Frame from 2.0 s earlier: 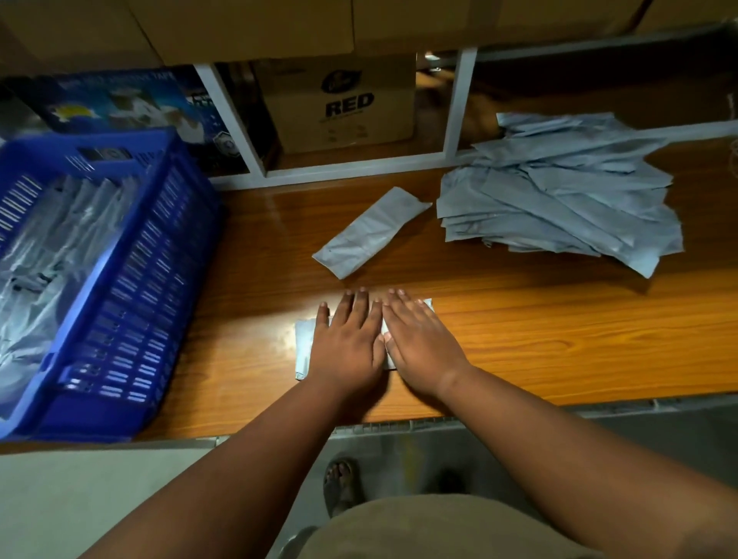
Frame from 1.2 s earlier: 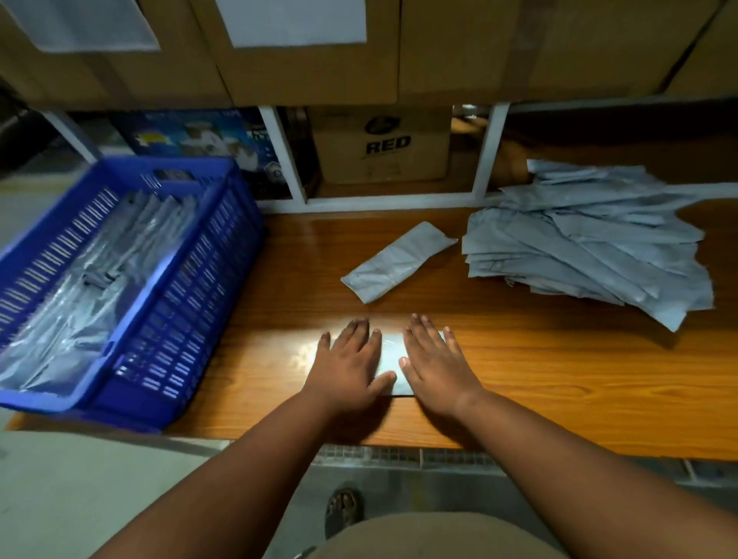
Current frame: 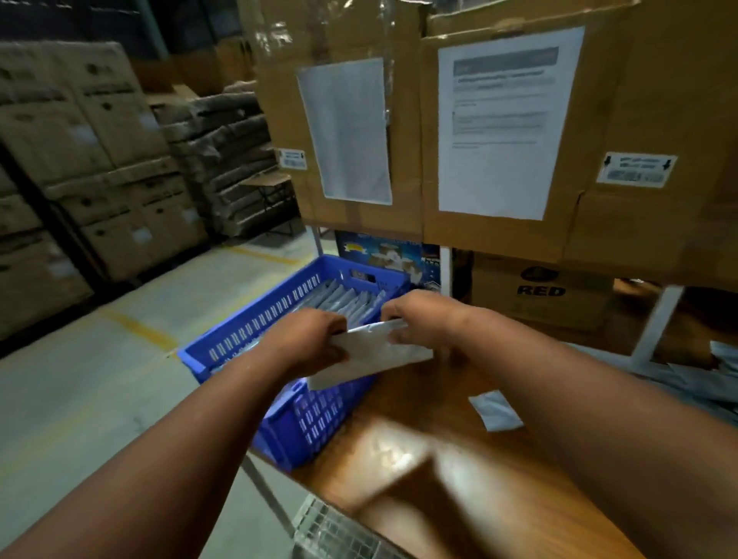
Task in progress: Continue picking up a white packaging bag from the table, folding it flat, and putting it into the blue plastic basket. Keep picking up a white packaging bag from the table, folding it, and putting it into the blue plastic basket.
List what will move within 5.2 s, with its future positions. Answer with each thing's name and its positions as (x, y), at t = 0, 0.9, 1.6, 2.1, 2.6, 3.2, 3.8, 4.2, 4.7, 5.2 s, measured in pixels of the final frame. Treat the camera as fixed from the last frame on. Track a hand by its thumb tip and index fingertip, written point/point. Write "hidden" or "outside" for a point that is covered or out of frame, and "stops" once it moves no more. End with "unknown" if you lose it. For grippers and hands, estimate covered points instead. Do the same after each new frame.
white packaging bag: (370, 354) (295, 375) (292, 373) hidden hidden hidden hidden hidden hidden hidden
white packaging bag: (505, 408) (505, 408) (505, 408) (505, 408) (505, 408) (537, 399) (533, 410) (519, 468) (507, 536) (507, 531)
left hand: (346, 355)/(334, 342) (270, 406)/(263, 390) (271, 386)/(257, 368) (351, 337)/(346, 328) (510, 407)/(512, 368) (540, 420)/(528, 379) (528, 415)/(524, 380) (510, 490)/(513, 436) (495, 549)/(505, 502) (545, 547)/(549, 504)
right hand: (389, 340)/(388, 332) (308, 362)/(306, 363) (299, 358)/(297, 354) (358, 330)/(359, 330) (549, 415)/(545, 395) (543, 405)/(535, 379) (527, 399)/(545, 376) (515, 474)/(542, 436) outside/(550, 540) (551, 530)/(561, 500)

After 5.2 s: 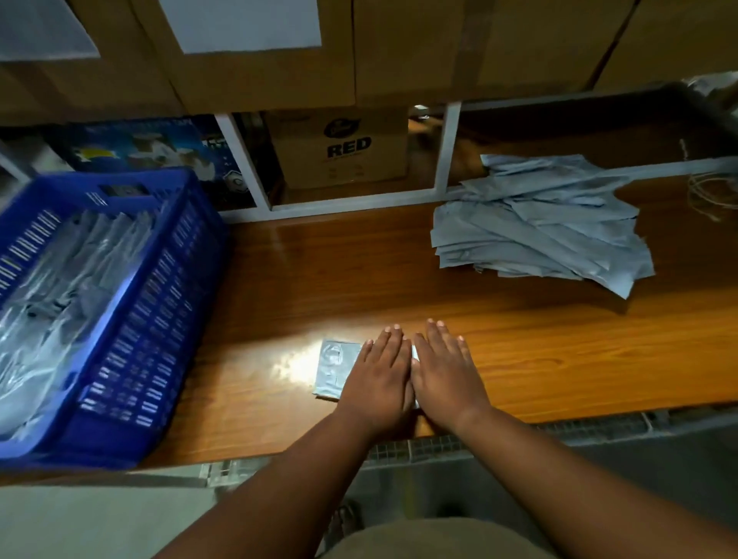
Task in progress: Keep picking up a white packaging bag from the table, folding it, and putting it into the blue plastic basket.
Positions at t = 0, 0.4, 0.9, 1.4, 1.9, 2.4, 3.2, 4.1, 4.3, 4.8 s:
white packaging bag: (383, 373) (387, 386) (387, 390) (392, 379) (389, 394) (388, 389) (384, 382) (370, 363) (328, 327) (119, 270)
left hand: (412, 372)/(407, 338) (411, 374)/(403, 337) (409, 373)/(403, 335) (392, 373)/(384, 332) (384, 380)/(378, 337) (385, 378)/(379, 338) (350, 374)/(347, 328) (309, 350)/(301, 354) (268, 320)/(256, 326) outside
right hand: (413, 357)/(414, 329) (413, 361)/(414, 328) (412, 363)/(413, 329) (388, 364)/(387, 328) (387, 369)/(386, 332) (386, 367)/(387, 332) (348, 366)/(353, 326) (369, 359)/(370, 329) (359, 318)/(360, 310) (141, 218)/(139, 219)

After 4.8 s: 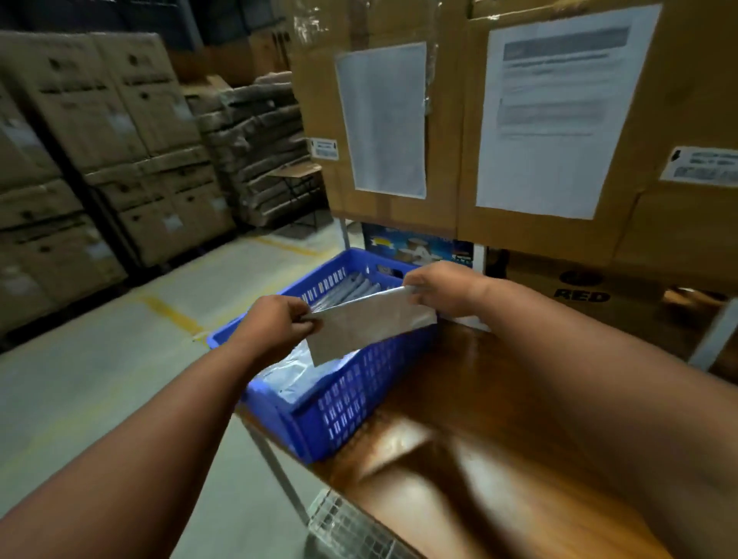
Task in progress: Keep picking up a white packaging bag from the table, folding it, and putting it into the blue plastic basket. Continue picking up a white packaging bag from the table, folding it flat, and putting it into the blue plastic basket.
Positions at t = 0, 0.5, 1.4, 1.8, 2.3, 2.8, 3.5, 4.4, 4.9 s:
white packaging bag: (369, 324) (309, 350) (324, 372) (326, 379) (325, 373) hidden hidden hidden hidden
white packaging bag: hidden hidden hidden hidden hidden hidden outside outside (589, 514)
left hand: (315, 325)/(294, 331) (271, 366)/(259, 361) (305, 399)/(285, 390) (285, 391)/(282, 379) (290, 401)/(274, 394) (444, 343)/(445, 333) outside outside (506, 512)/(515, 501)
right hand: (411, 303)/(410, 304) (342, 320)/(335, 322) (343, 352)/(338, 354) (355, 354)/(352, 354) (338, 343)/(337, 341) (447, 334)/(444, 332) outside outside (590, 555)/(569, 503)

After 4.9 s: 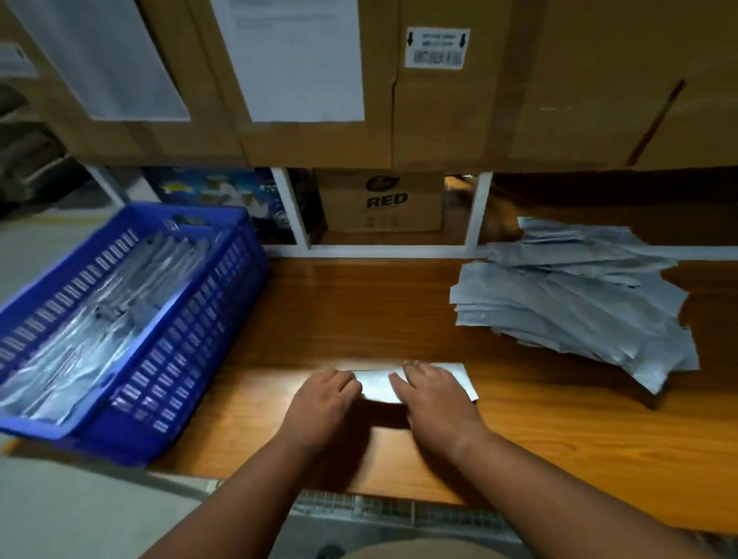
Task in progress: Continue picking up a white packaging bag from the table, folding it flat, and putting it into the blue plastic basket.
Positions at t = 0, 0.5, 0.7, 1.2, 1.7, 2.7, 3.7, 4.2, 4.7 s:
white packaging bag: (406, 384) (377, 410) (385, 411) (391, 414) (387, 411) (380, 404) (379, 406) (380, 402) (371, 408)
left hand: (351, 412)/(355, 400) (355, 421)/(351, 405) (396, 418)/(401, 383) (412, 415)/(412, 376) (412, 414)/(412, 372) (392, 414)/(396, 370) (372, 415)/(377, 374) (371, 417)/(375, 370) (370, 418)/(355, 377)
right hand: (416, 411)/(398, 380) (389, 409)/(397, 382) (407, 401)/(415, 365) (414, 406)/(419, 372) (413, 409)/(419, 369) (397, 401)/(402, 363) (377, 400)/(387, 363) (373, 397)/(386, 360) (371, 407)/(378, 365)

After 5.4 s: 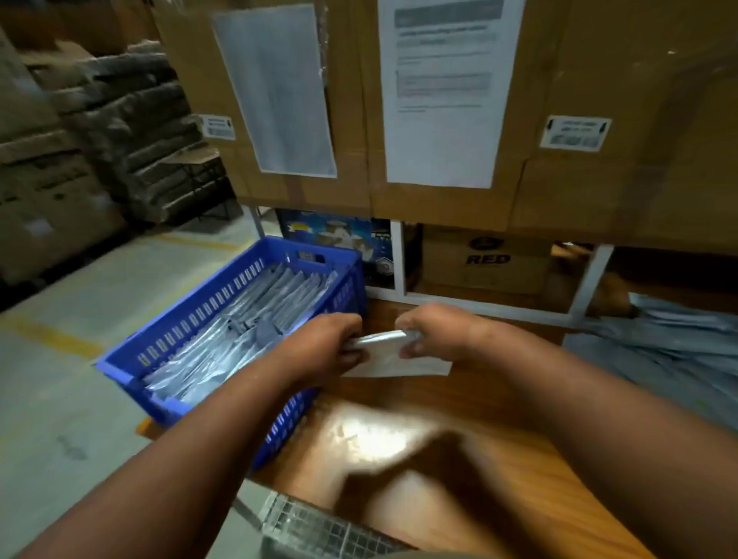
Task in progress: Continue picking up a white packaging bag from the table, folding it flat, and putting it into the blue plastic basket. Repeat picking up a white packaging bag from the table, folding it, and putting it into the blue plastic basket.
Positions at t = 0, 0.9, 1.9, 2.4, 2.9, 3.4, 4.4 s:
white packaging bag: (389, 355) (231, 362) (265, 374) (263, 375) (258, 372) hidden hidden
left hand: (365, 356)/(351, 346) (191, 372)/(178, 382) (241, 410)/(218, 415) (224, 416)/(215, 412) (243, 393)/(215, 396) (361, 306)/(354, 291) (635, 427)/(624, 411)
right hand: (404, 355)/(410, 348) (267, 328)/(268, 325) (284, 347)/(279, 348) (283, 348)/(279, 345) (272, 346)/(267, 339) (358, 306)/(363, 294) (711, 417)/(694, 399)

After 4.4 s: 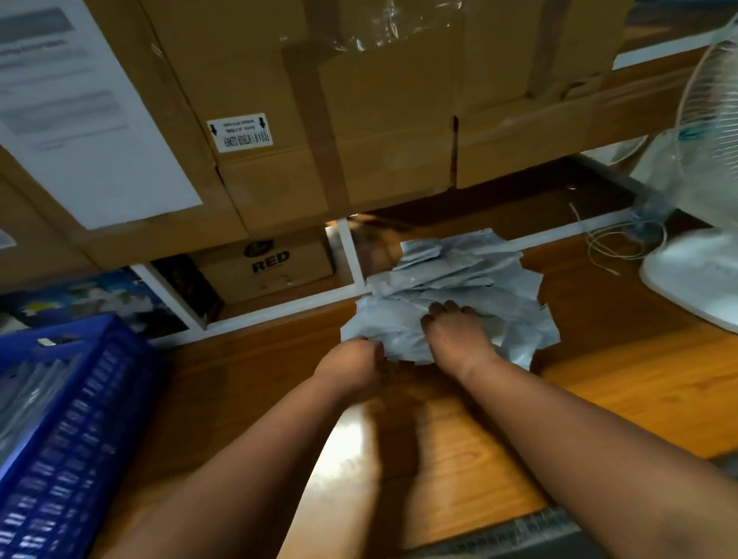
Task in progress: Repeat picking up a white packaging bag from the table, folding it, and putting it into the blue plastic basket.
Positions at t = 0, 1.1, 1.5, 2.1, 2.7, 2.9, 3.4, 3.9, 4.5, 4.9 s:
white packaging bag: (417, 324) (298, 480) (290, 488) (303, 491) (303, 491) (302, 486) (296, 483) (299, 482) (296, 484) (295, 487)
left hand: (387, 372)/(381, 360) (266, 473)/(261, 460) (263, 470)/(257, 448) (323, 489)/(322, 440) (323, 488)/(320, 437) (323, 487)/(320, 439) (305, 498)/(301, 439) (305, 496)/(299, 436) (286, 509)/(286, 443) (281, 504)/(278, 441)
right hand: (437, 334)/(429, 323) (279, 445)/(286, 441) (293, 457)/(306, 438) (323, 473)/(329, 426) (319, 473)/(327, 424) (318, 470)/(326, 424) (298, 477)/(304, 426) (302, 480)/(309, 426) (276, 489)/(286, 431) (272, 490)/(278, 431)

